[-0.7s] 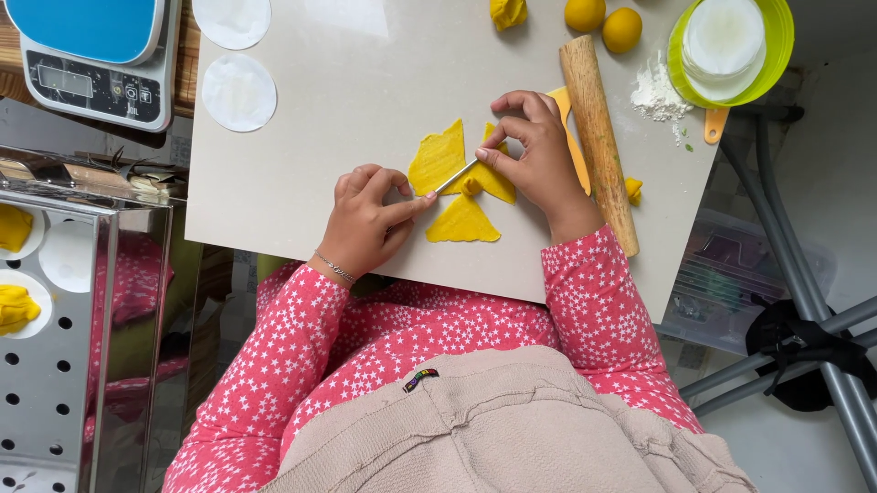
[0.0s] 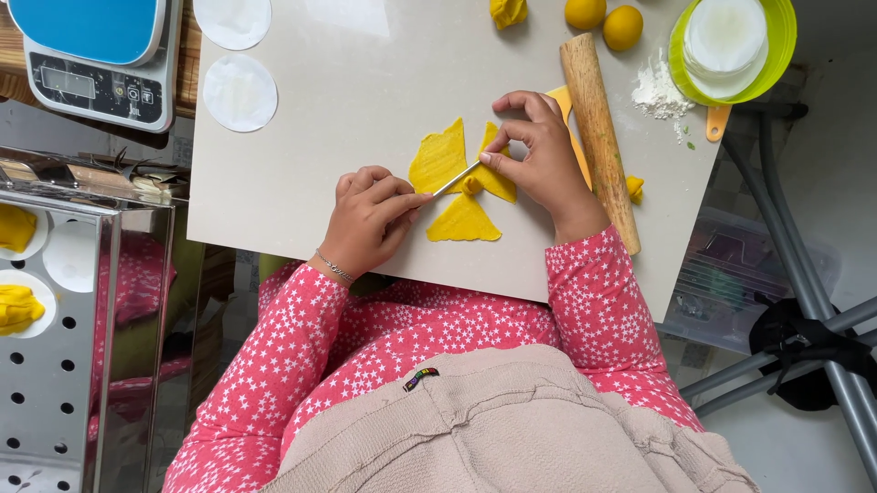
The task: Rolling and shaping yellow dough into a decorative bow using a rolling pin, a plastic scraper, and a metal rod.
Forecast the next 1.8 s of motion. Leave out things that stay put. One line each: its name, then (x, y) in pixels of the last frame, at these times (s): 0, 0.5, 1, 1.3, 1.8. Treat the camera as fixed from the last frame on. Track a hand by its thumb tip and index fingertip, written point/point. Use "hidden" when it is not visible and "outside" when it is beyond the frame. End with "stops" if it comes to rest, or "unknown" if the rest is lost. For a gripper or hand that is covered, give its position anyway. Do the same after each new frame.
thin metal rod: (465, 171) (467, 174) (467, 175) (466, 176) (446, 161)
left hand: (415, 209)/(432, 198) (418, 217)/(434, 208) (421, 217)/(437, 209) (419, 219)/(435, 204) (394, 187)/(402, 176)
right hand: (481, 154)/(494, 158) (485, 157)/(494, 162) (479, 158)/(493, 158) (481, 159)/(492, 158) (487, 142)/(494, 123)

